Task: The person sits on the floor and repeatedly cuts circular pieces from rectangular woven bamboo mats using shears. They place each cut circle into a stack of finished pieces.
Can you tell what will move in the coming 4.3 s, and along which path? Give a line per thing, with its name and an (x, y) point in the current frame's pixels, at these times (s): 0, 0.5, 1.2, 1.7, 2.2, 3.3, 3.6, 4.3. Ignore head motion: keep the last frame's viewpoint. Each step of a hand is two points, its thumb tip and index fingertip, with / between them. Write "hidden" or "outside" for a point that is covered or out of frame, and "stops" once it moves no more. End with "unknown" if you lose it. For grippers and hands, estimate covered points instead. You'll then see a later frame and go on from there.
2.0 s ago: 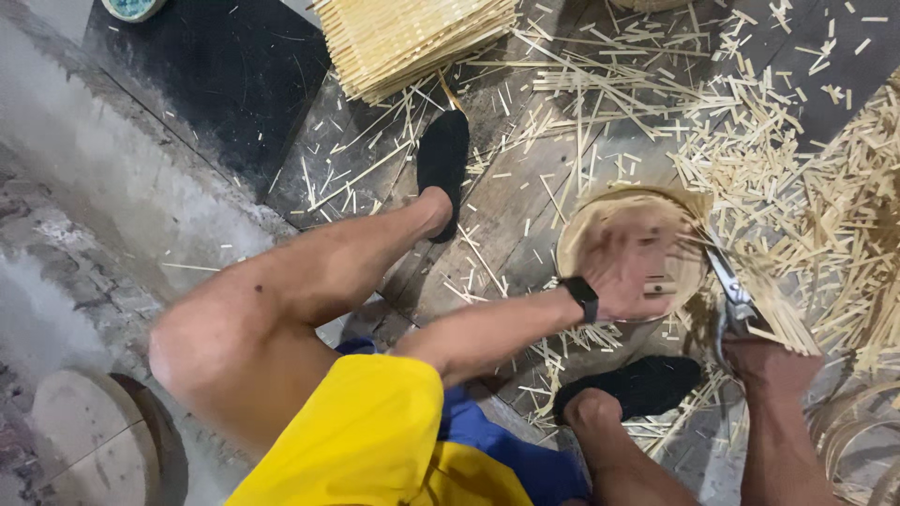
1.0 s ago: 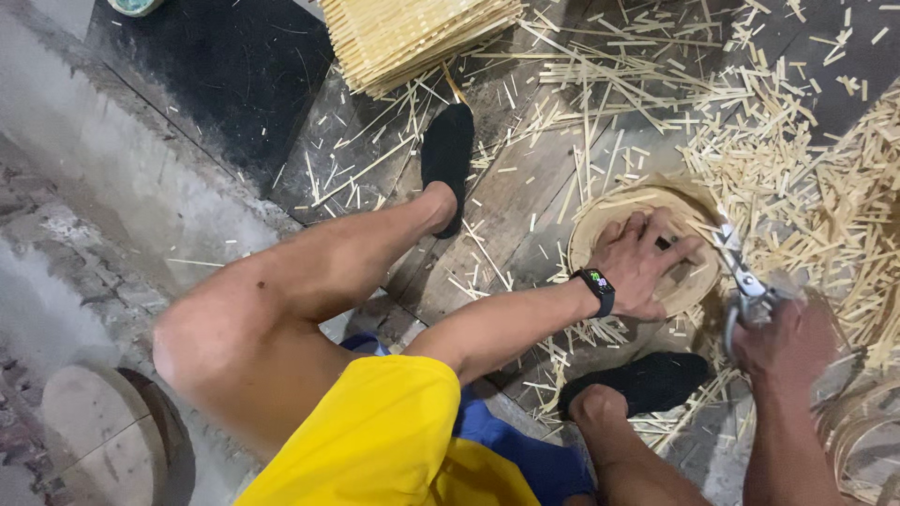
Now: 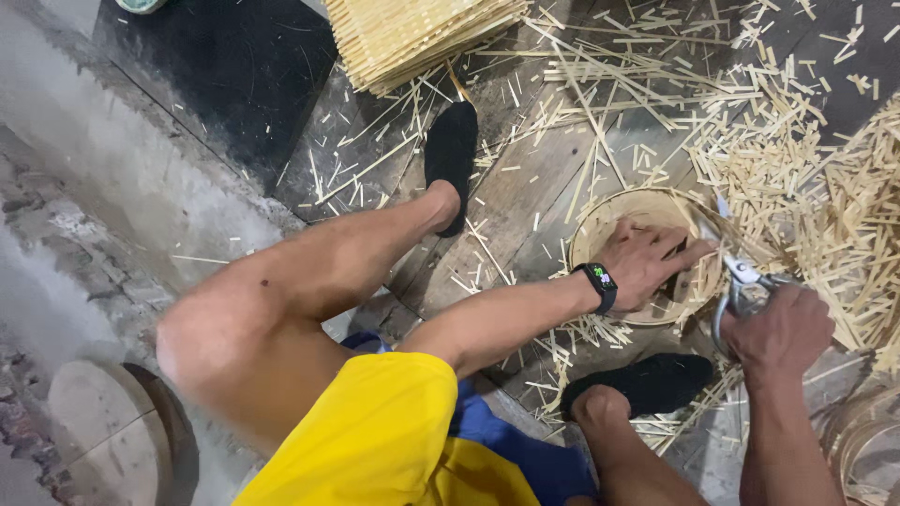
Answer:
large metal shears: (741, 270) (745, 270) (824, 295) (793, 273) stops
round wooden mold with handle: (643, 259) (644, 257) (638, 254) (644, 271) (644, 271) (654, 248) (655, 247) (662, 247)
round woven bamboo tray: (644, 254) (645, 254) (640, 250) (646, 266) (643, 268) (654, 248) (655, 247) (671, 222)
left hand: (649, 288)/(714, 242) (653, 272)/(721, 266) (676, 287)/(723, 241) (700, 235)/(689, 227) (700, 232)/(688, 223) (593, 253)/(586, 260) (592, 252)/(592, 257) (612, 253)/(616, 215)
right hand: (725, 306)/(780, 311) (738, 310)/(771, 318) (786, 321)/(803, 324) (698, 289)/(705, 286) (695, 286)/(702, 290) (677, 308)/(671, 310) (679, 306)/(674, 308) (693, 302)/(755, 276)

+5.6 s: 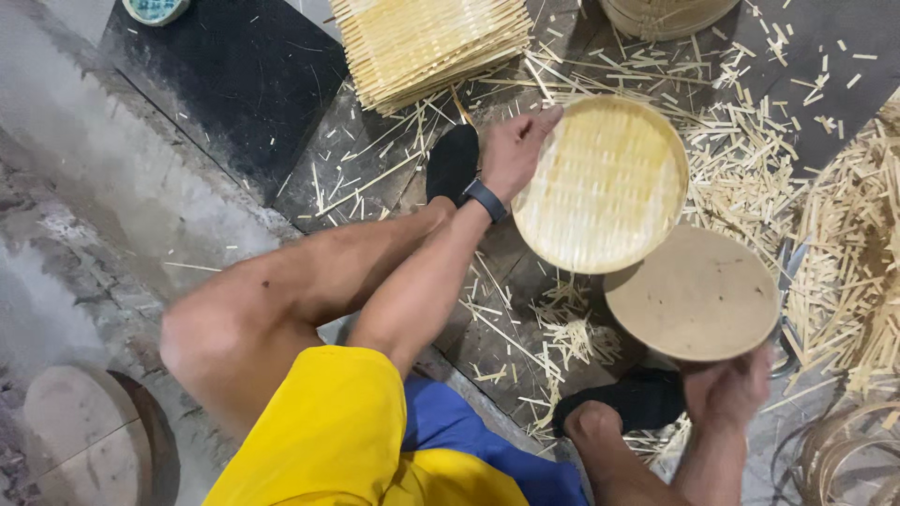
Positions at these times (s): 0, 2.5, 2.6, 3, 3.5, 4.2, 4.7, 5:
round wooden mold with handle: (692, 292) (682, 266) stops
square woven bamboo mat: (429, 32) (429, 32) (429, 32) outside outside (454, 48) (456, 45) (464, 12)
right hand: (760, 349)/(725, 306) (680, 349)/(682, 346) (681, 346)/(684, 344) (704, 341)/(673, 335) (692, 339)/(659, 335) (674, 340)/(645, 336) (666, 339)/(640, 336) (679, 348)/(651, 339)

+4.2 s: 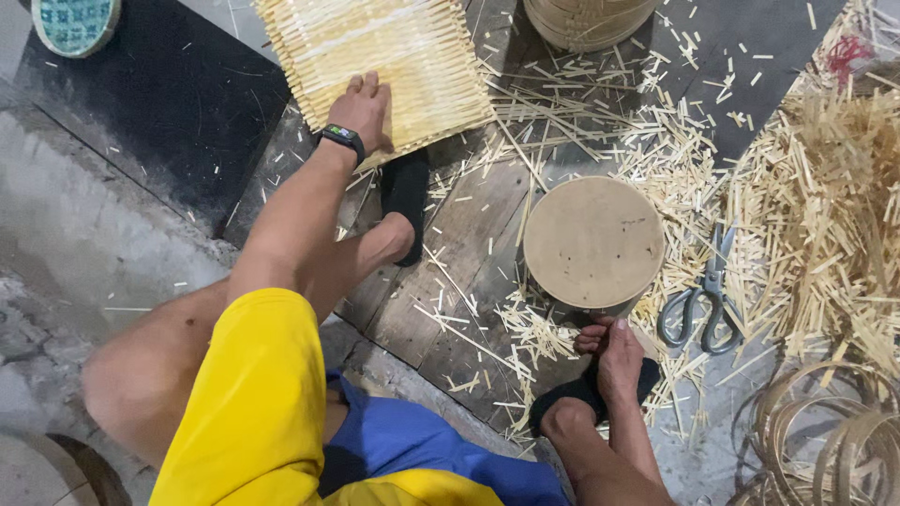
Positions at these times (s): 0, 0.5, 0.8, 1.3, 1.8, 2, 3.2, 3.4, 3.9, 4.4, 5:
square woven bamboo mat: (375, 63) (377, 60) (373, 26) (624, 258) (611, 251) (608, 248) (617, 249) stops
thin bamboo hoop: hidden hidden hidden hidden hidden hidden (804, 312) (727, 318) (671, 306) (672, 265) (673, 308)
left hand: (387, 152)/(384, 89) (392, 146)/(383, 91) (368, 59)/(378, 51) (550, 321)/(589, 310) (542, 219)/(537, 209) (538, 223)/(532, 212) (681, 239)/(693, 253) (668, 216)/(670, 240) (622, 203)/(627, 226) (580, 192)/(573, 228) (589, 212)/(587, 253)
right hand: (621, 320)/(596, 321) (613, 321)/(590, 322) (625, 327)/(600, 323) (682, 311)/(673, 296) (646, 296)/(656, 292) (647, 295)/(657, 289) (781, 413)/(787, 407) (814, 386)/(778, 350) (816, 343)/(760, 314) (769, 363)/(713, 378) (845, 316)/(778, 324)

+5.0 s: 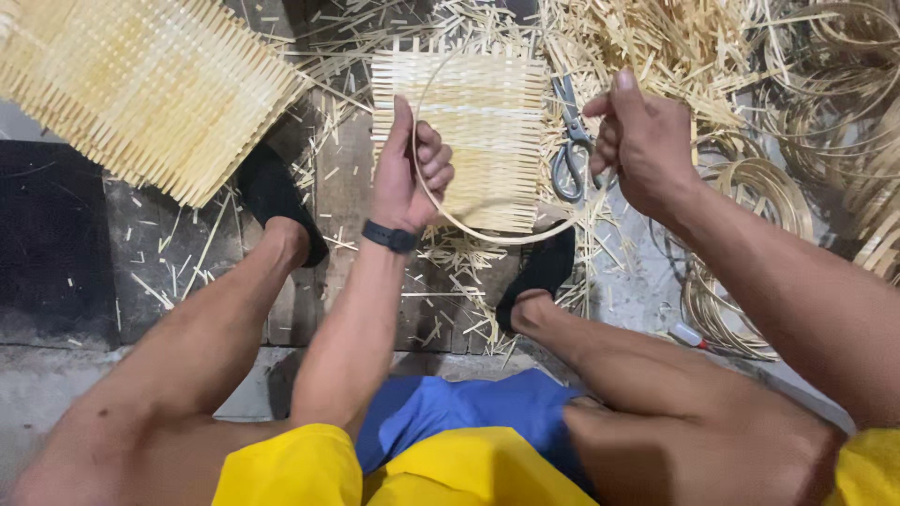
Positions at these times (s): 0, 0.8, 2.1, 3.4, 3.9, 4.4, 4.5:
square woven bamboo mat: (458, 138) (458, 138) (458, 138) (478, 126) (471, 141) (463, 143) (461, 149)
thin bamboo hoop: (509, 148) (462, 141) (463, 147) (471, 137) (473, 137) (463, 135) (461, 139)
left hand: (398, 104)/(417, 142) (393, 133)/(388, 123) (396, 149)/(387, 142) (465, 72)/(462, 63) (467, 58)/(449, 82) (453, 58)/(444, 73) (430, 49)/(418, 37)
right hand: (625, 71)/(591, 112) (527, 141)/(534, 129) (527, 149)/(531, 143) (424, 204)/(425, 152) (489, 65)/(490, 72) (465, 26)/(455, 56) (439, 50)/(450, 92)

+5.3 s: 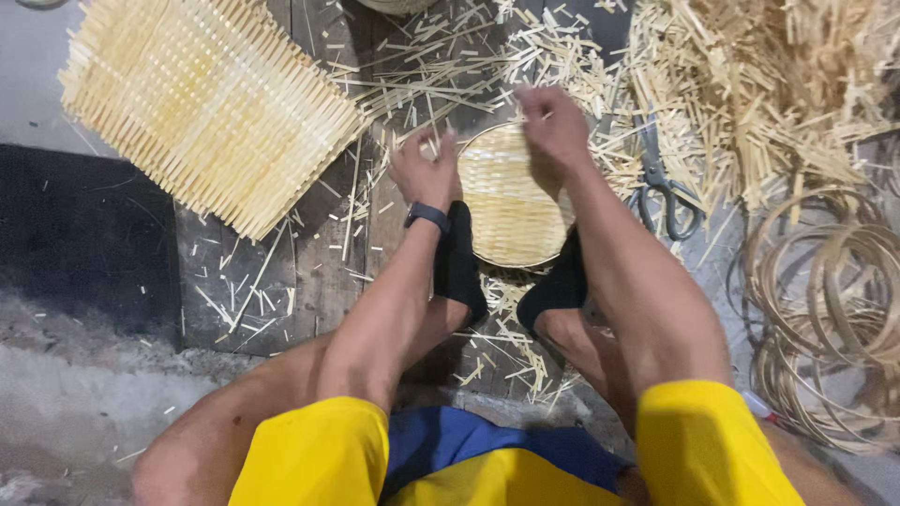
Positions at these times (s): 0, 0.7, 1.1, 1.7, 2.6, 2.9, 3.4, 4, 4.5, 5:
large metal shears: (654, 174) (654, 174) (640, 182) (678, 234) (622, 215) (636, 206) (635, 193) (614, 179) (613, 184) (605, 181)
round wooden mold with handle: hidden (531, 205) (517, 209) (530, 204) (539, 199) (547, 203) (555, 209) (550, 210) (544, 215) (545, 216)
square woven bamboo mat: (513, 194) (527, 204) (517, 209) (531, 203) (538, 202) (546, 205) (552, 209) (545, 207) stops
thin bamboo hoop: (513, 194) (527, 208) (515, 211) (530, 203) (539, 197) (547, 198) (554, 207) (548, 207) (542, 213) (543, 214)
left hand: (454, 130)/(438, 135) (487, 250)/(513, 233) (552, 243)/(506, 167) (544, 241)/(561, 172) (553, 228)/(529, 160) (549, 233)/(546, 163) (553, 242)/(572, 178) (558, 243)/(524, 169) (540, 253)/(533, 167) (536, 263)/(554, 173)
right hand: (522, 92)/(521, 105) (672, 253)/(681, 243) (632, 239)/(662, 213) (642, 253)/(646, 254) (612, 237)/(646, 221) (636, 229)/(663, 222) (640, 220)/(673, 211) (632, 207)/(653, 190) (633, 207)/(655, 192) (630, 201)/(646, 186)

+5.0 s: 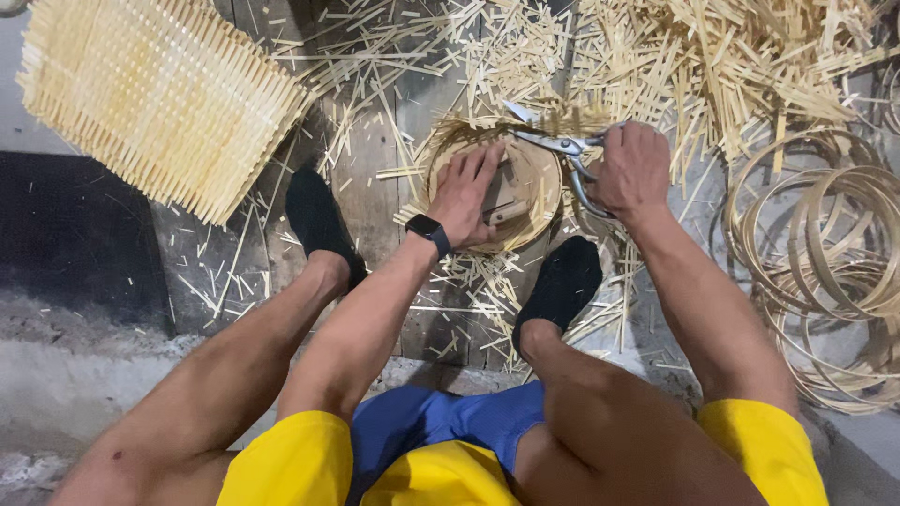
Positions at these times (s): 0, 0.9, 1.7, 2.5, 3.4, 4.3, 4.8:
large metal shears: (570, 145) (571, 149) (583, 162) (592, 164) (569, 157) (676, 115) (676, 115)
round wooden mold with handle: (498, 187) (492, 187) (483, 189) (488, 196) (488, 204) (495, 212) (495, 212)
square woven bamboo mat: (495, 184) (491, 185) (483, 185) (488, 194) (487, 201) (495, 210) (494, 210)
thin bamboo hoop: (495, 184) (491, 185) (483, 187) (488, 194) (487, 201) (495, 210) (494, 210)
left hand: (493, 235)/(501, 140) (502, 243)/(515, 163) (517, 219)/(491, 167) (520, 242)/(515, 163) (486, 240)/(525, 186) (518, 148)/(512, 142) (503, 129)/(495, 121)
right hand: (599, 165)/(615, 148) (590, 179)/(616, 158) (598, 174)/(621, 162) (614, 174)/(632, 168) (592, 177)/(609, 158) (544, 187)/(552, 187) (544, 197)/(555, 202)

